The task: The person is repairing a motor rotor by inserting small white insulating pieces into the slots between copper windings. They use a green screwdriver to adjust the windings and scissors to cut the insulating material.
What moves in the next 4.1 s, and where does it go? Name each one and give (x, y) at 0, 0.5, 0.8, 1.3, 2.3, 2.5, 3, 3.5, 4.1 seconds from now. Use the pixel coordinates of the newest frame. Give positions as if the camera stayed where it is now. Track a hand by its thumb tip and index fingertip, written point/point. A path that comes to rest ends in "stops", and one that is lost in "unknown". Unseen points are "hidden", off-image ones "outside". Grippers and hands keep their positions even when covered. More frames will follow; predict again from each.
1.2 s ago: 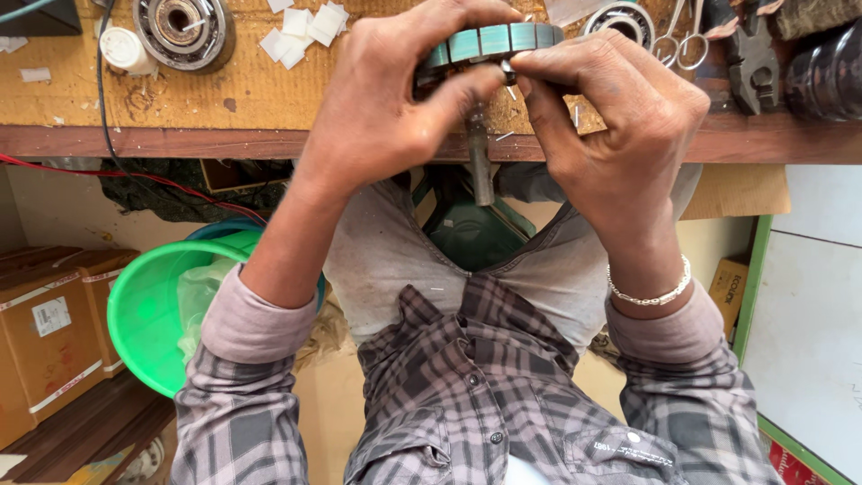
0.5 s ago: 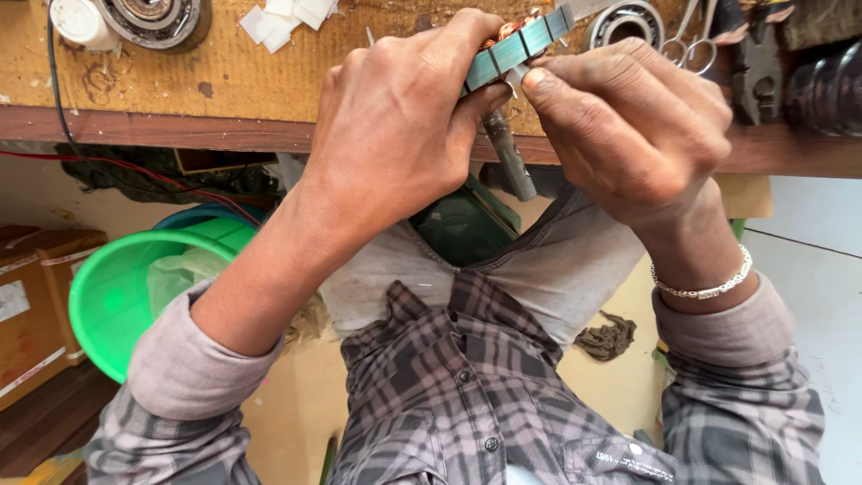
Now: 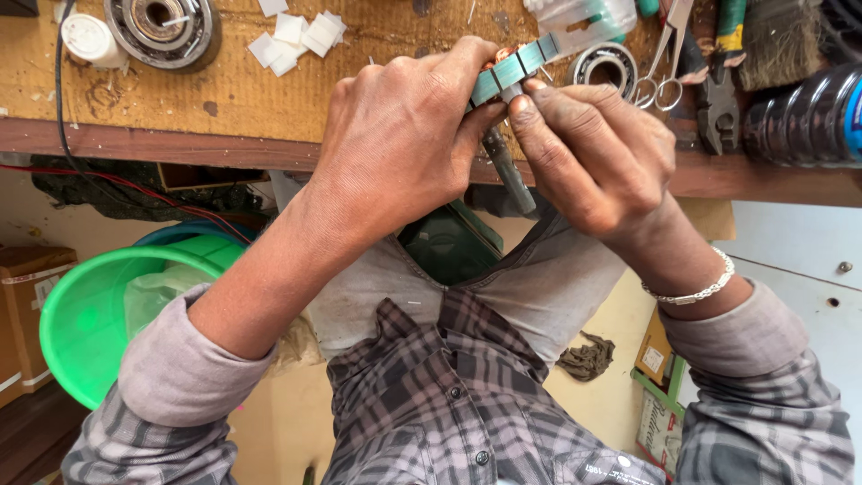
motor rotor with copper windings and teal rim: (509, 74) (501, 54) (509, 68) (487, 92) (492, 136) (488, 129) (482, 130) (495, 128) (485, 120)
left hand: (495, 110)/(487, 60) (479, 90)/(466, 59) (480, 107)/(465, 62) (459, 115)/(482, 63) (496, 173)/(473, 122) (494, 180)/(475, 107) (451, 159)/(475, 115) unknown
right hand: (525, 107)/(520, 93) (514, 106)/(503, 79) (522, 102)/(502, 81) (492, 123)/(541, 61) (529, 142)/(524, 108) (533, 154)/(533, 114) (530, 153)/(521, 114) (505, 149)/(539, 116) (501, 144)/(508, 104)

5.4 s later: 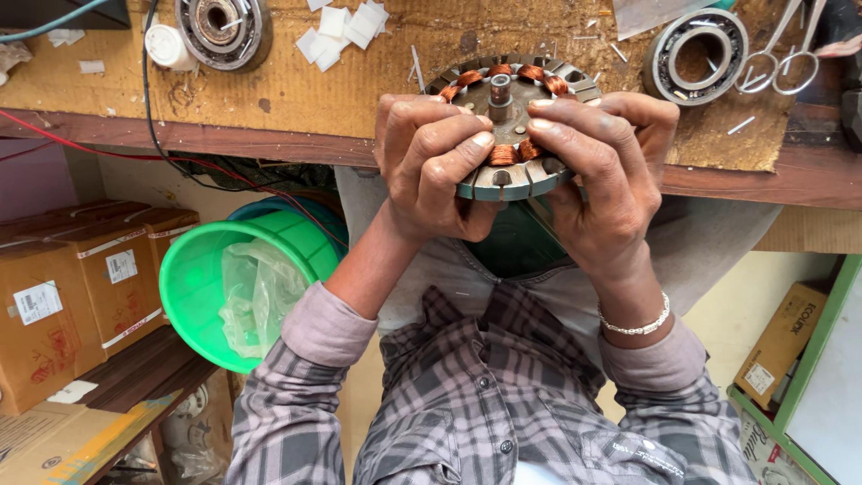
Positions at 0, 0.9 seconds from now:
right hand: (519, 165)/(542, 122) (541, 160)/(557, 99)

